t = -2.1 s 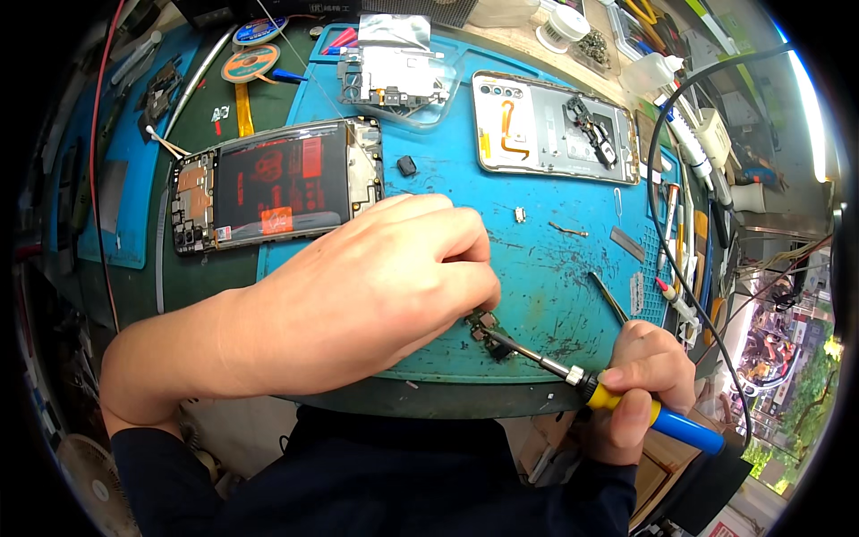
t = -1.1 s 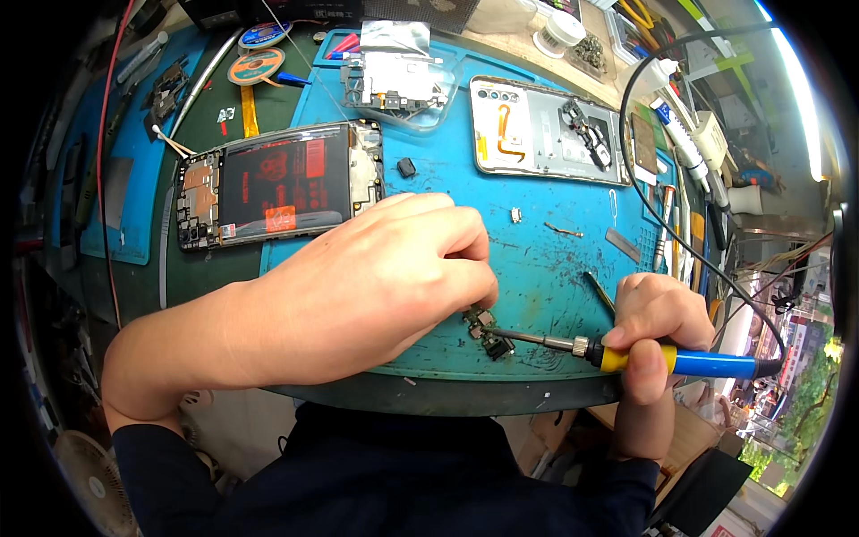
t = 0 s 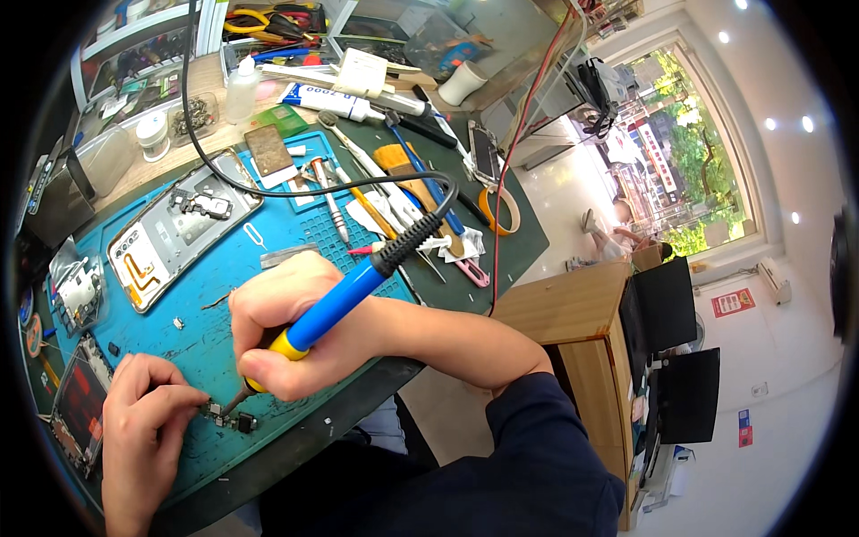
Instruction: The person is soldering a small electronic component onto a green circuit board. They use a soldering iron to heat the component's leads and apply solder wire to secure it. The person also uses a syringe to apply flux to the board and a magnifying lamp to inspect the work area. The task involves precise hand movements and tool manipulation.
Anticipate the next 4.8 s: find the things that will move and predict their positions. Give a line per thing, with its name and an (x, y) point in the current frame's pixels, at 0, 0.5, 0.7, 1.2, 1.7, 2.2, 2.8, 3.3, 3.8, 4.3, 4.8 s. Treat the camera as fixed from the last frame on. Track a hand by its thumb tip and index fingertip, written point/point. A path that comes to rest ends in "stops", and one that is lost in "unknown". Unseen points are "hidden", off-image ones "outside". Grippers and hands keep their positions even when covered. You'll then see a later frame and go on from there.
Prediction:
blue and yellow soldering iron: (289, 345) (278, 370) (291, 367) (286, 369) (285, 371) (285, 381) (284, 405) (280, 408) (285, 414) (299, 426) (330, 308)
small green circuit board: (225, 416) (216, 423) (222, 422) (221, 421) (221, 420) (221, 420) (215, 416) (214, 416) (216, 414) (216, 410) (194, 420)
right hand: (253, 366)/(261, 364) (267, 359)/(264, 357) (279, 356)/(275, 354) (275, 357)/(272, 354) (272, 361)/(275, 354) (277, 377)/(269, 366) (281, 409)/(274, 385) (278, 411)/(272, 387) (287, 422)/(281, 394) (305, 441)/(290, 402) (352, 303)/(331, 270)

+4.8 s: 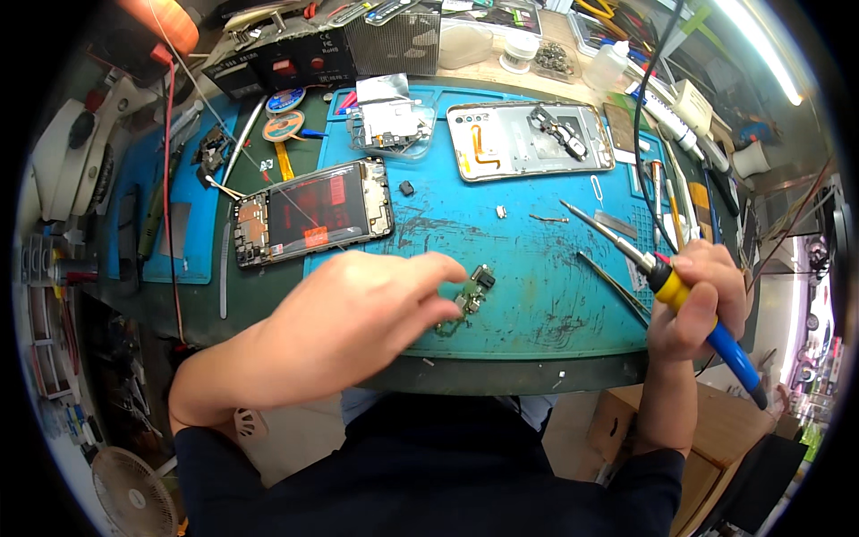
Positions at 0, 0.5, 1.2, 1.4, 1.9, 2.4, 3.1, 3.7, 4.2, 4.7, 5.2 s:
blue and yellow soldering iron: (671, 289) (668, 383) (613, 380) (598, 383) (581, 393) (573, 393) (573, 387) (601, 397) (583, 317) (606, 291) (602, 367)
small green circuit board: (467, 298) (482, 304) (503, 299) (501, 292) (496, 292) (502, 293) stops
left hand: (435, 308)/(445, 283) (468, 334)/(505, 260) (464, 301)/(487, 279) (450, 311)/(465, 279) (415, 301)/(435, 287) (447, 298)/(470, 283) (456, 300)/(474, 282) (458, 299)/(472, 285) (480, 337)/(492, 317) (462, 324)/(475, 313) (457, 305)/(467, 299)
right hand: (698, 295)/(681, 263) (674, 394)/(675, 358) (570, 401)/(615, 356) (553, 410)/(593, 361) (563, 391)/(578, 367) (561, 396)/(574, 367) (559, 389)/(571, 359) (589, 401)/(599, 370) (523, 380)/(551, 306) (556, 347)/(581, 275) (571, 390)/(598, 345)

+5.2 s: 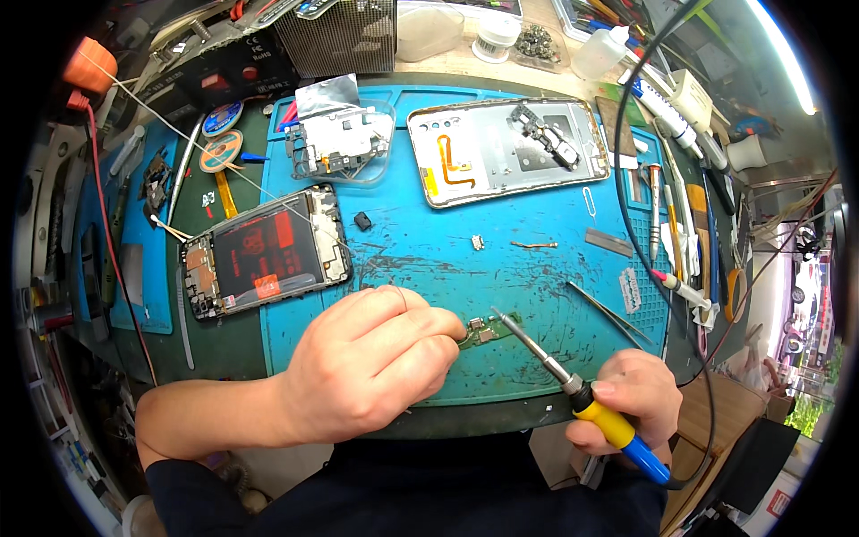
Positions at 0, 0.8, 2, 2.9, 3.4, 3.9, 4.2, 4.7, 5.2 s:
blue and yellow soldering iron: (593, 411) (627, 382) (597, 390) (601, 379) (599, 379) (598, 379) (597, 380) (600, 374) (606, 373)
left hand: (432, 345)/(442, 345) (437, 344)/(449, 337) (438, 351)/(448, 341) (436, 346)/(447, 339) (437, 342)/(445, 337) (435, 341)/(444, 338) (434, 343)/(445, 336) (433, 346)/(448, 334) (445, 358)/(461, 319)
right hand: (559, 434)/(589, 388) (633, 383)/(624, 360) (602, 390)/(591, 368) (600, 374)/(593, 357) (600, 375)/(592, 357) (600, 376)/(591, 358) (597, 376)/(590, 359) (599, 367)/(590, 352) (603, 365)/(594, 347)

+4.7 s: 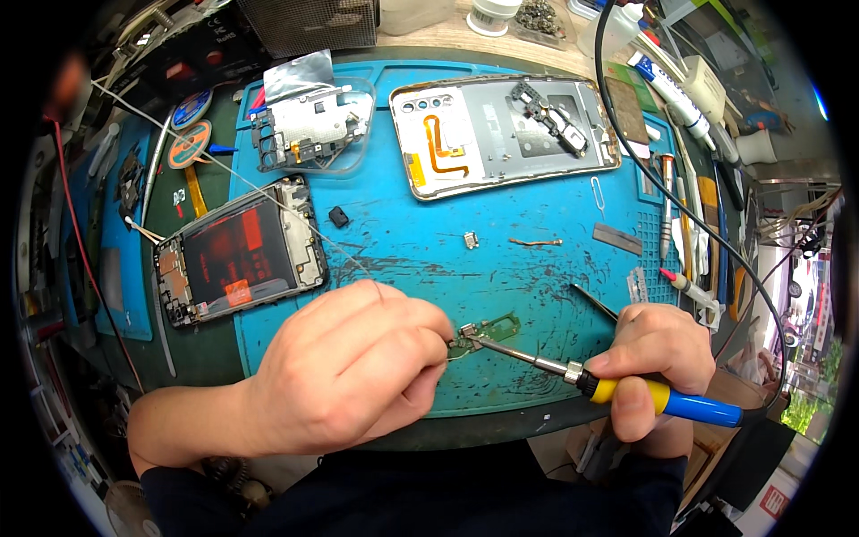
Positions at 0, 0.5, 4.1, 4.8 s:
left hand: (421, 352)/(436, 344) (434, 364)/(450, 327) (436, 345)/(434, 319) (429, 341)/(423, 326)

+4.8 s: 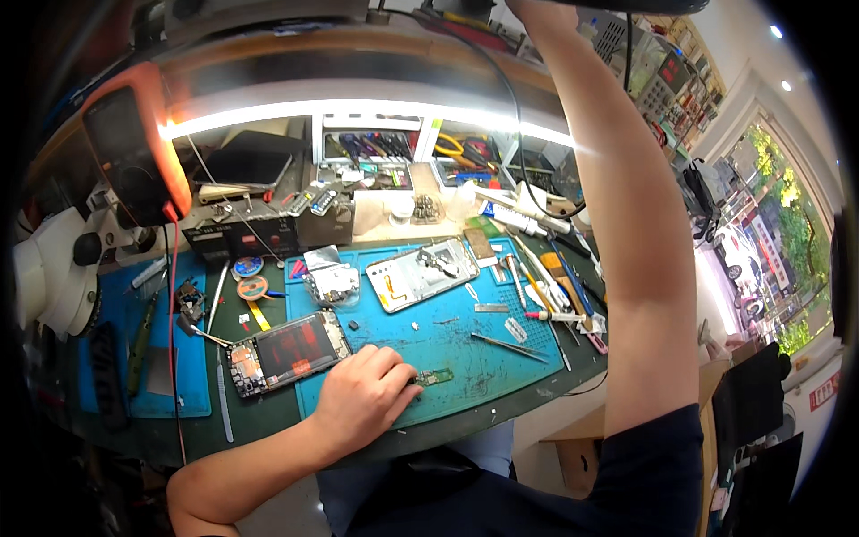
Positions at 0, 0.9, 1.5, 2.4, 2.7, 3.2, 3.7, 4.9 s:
blue and yellow soldering iron: (631, 94) (550, 40) (571, 46) hidden hidden hidden (493, 9) hidden
left hand: (411, 390)/(405, 379) (409, 384)/(407, 373) (414, 385)/(407, 374) (416, 384)/(410, 374) (418, 387)/(414, 372) (414, 385)/(416, 367) (416, 384)/(419, 355) (408, 383)/(412, 354)
right hand: outside (515, 39)/(531, 25) (544, 50)/(569, 44) outside outside outside (516, 41)/(549, 48) outside

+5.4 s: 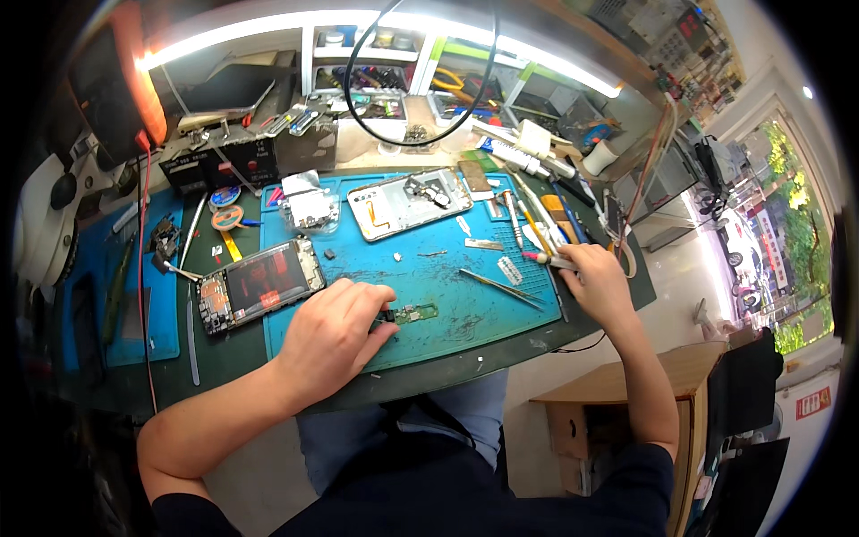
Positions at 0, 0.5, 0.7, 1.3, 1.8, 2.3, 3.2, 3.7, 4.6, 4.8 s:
flux syringe with pink tip: (557, 262) (501, 273) (459, 254) (432, 283) (431, 285) (433, 288) (433, 294) (435, 297) hidden hidden
left hand: (388, 327)/(393, 302) (383, 329)/(383, 318) (381, 332)/(385, 318) (381, 339)/(383, 315) (381, 336)/(384, 314) (382, 338)/(384, 314) (384, 338)/(384, 314) (385, 336)/(385, 315) (376, 322)/(359, 314) (357, 299)/(363, 284)
right hand: (567, 270)/(566, 251) (522, 290)/(524, 268) (494, 263)/(491, 243) (470, 288)/(465, 265) (470, 286)/(461, 268) (472, 290)/(462, 273) (463, 310)/(453, 290) (463, 316)/(454, 298) (537, 103)/(532, 63) outside

